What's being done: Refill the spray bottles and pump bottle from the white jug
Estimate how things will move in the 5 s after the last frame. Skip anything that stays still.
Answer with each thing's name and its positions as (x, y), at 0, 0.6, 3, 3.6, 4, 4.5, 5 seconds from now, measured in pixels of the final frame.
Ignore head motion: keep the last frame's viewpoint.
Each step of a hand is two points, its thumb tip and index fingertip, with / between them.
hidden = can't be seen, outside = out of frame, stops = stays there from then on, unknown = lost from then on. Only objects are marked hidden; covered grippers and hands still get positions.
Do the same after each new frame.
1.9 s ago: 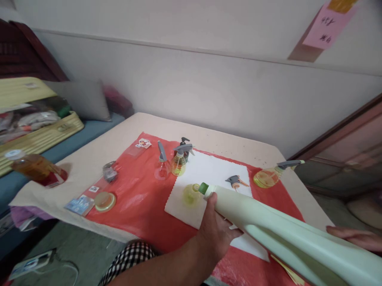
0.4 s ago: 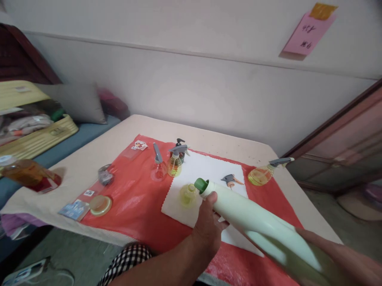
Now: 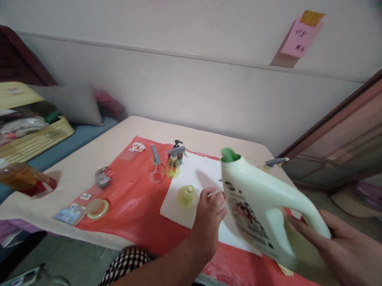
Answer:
white jug with green spout: (269, 214) hidden (215, 160) stops
yellow translucent spray bottle: (187, 197) (187, 197) (206, 202) (210, 203) (211, 199) stops
grey spray head with peach trigger: (229, 180) (229, 180) (300, 173) (284, 173) (241, 181) (249, 183) (235, 184)
left hand: (219, 193)/(218, 191) (179, 173)/(177, 174) (209, 216)/(203, 192) (211, 217)/(205, 188) (213, 213)/(205, 183) stops

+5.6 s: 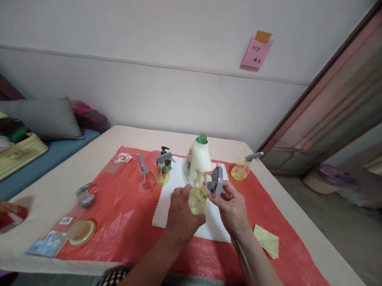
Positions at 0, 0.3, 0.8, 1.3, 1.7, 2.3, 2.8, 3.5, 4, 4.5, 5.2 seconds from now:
yellow translucent spray bottle: (198, 201) (197, 201) (196, 200) (198, 201) (198, 201) (202, 204) (204, 204) (214, 218) (210, 213) (207, 209) (204, 205)
grey spray head with peach trigger: (215, 182) (211, 182) (210, 181) (212, 182) (214, 184) (217, 184) (213, 176) (226, 185) (226, 186) (228, 186) (241, 193)
left hand: (198, 213)/(191, 187) (198, 213)/(191, 188) (196, 211)/(190, 187) (199, 213)/(193, 189) (199, 213)/(192, 188) (208, 208)/(198, 182) (212, 211)/(201, 182) (224, 229)/(209, 188) (215, 227)/(202, 185) (212, 223)/(200, 184) (211, 219)/(195, 181)
right hand: (208, 196)/(211, 185) (205, 196)/(208, 187) (204, 194)/(208, 186) (204, 191)/(203, 182) (203, 193)/(204, 184) (203, 190)/(205, 184) (209, 187)/(205, 180) (226, 197)/(220, 184) (218, 195)/(218, 186) (216, 193)/(219, 185) (224, 198)/(226, 189)

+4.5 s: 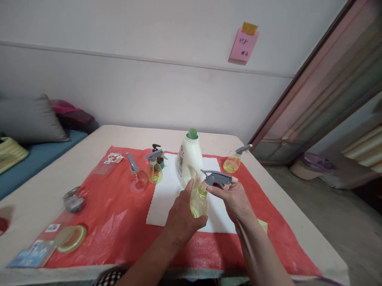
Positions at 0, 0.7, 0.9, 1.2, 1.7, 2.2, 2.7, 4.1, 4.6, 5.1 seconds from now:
grey spray head with peach trigger: (217, 180) (229, 185) (224, 185) (218, 183) (216, 183) (214, 184) (211, 183) (205, 180) (201, 179) (205, 181)
left hand: (204, 216)/(192, 179) (202, 213)/(187, 177) (203, 215)/(188, 177) (202, 215)/(188, 177) (201, 213)/(187, 178) (200, 213)/(187, 178) (198, 210)/(189, 178) (205, 214)/(193, 183) stops
right hand: (206, 187)/(209, 179) (213, 191)/(214, 182) (210, 189)/(210, 183) (205, 189)/(206, 181) (203, 187)/(204, 181) (199, 189)/(201, 182) (198, 186)/(201, 180) (199, 189)/(202, 184) (195, 185)/(195, 180) (195, 185)/(206, 190)

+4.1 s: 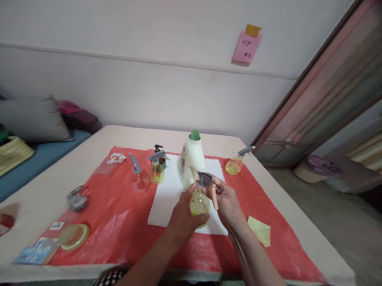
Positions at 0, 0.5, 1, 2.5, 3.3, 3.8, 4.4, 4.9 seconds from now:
yellow translucent spray bottle: (199, 206) (199, 205) (200, 207) (199, 203) (202, 207) (199, 205) (206, 216) (201, 206)
grey spray head with peach trigger: (207, 181) (204, 181) (207, 183) (207, 184) (217, 184) (210, 183) (211, 183) (204, 180)
left hand: (207, 216)/(195, 184) (204, 214)/(193, 180) (205, 214)/(199, 183) (199, 212)/(195, 185) (208, 222)/(198, 183) (204, 214)/(196, 180) (217, 223)/(206, 181) (210, 214)/(196, 185)
right hand: (201, 190)/(204, 186) (198, 187)/(198, 182) (197, 187)/(208, 191) (201, 188)/(200, 185) (210, 193)/(204, 187) (198, 188)/(204, 189) (213, 188)/(202, 181) (203, 189)/(199, 183)

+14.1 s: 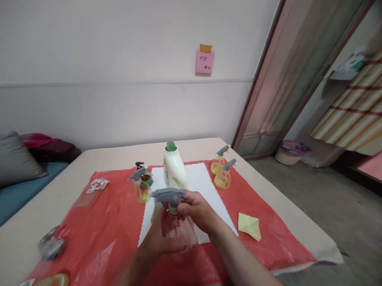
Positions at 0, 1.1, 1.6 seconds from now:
pink translucent spray bottle: (180, 236) (163, 217) hidden
grey spray head with pink collar: (169, 197) (223, 164) (194, 187)
left hand: (186, 243)/(183, 201) (165, 209)/(160, 196) unknown
right hand: (177, 208)/(169, 205) (221, 168)/(223, 171) (200, 188)/(197, 180)

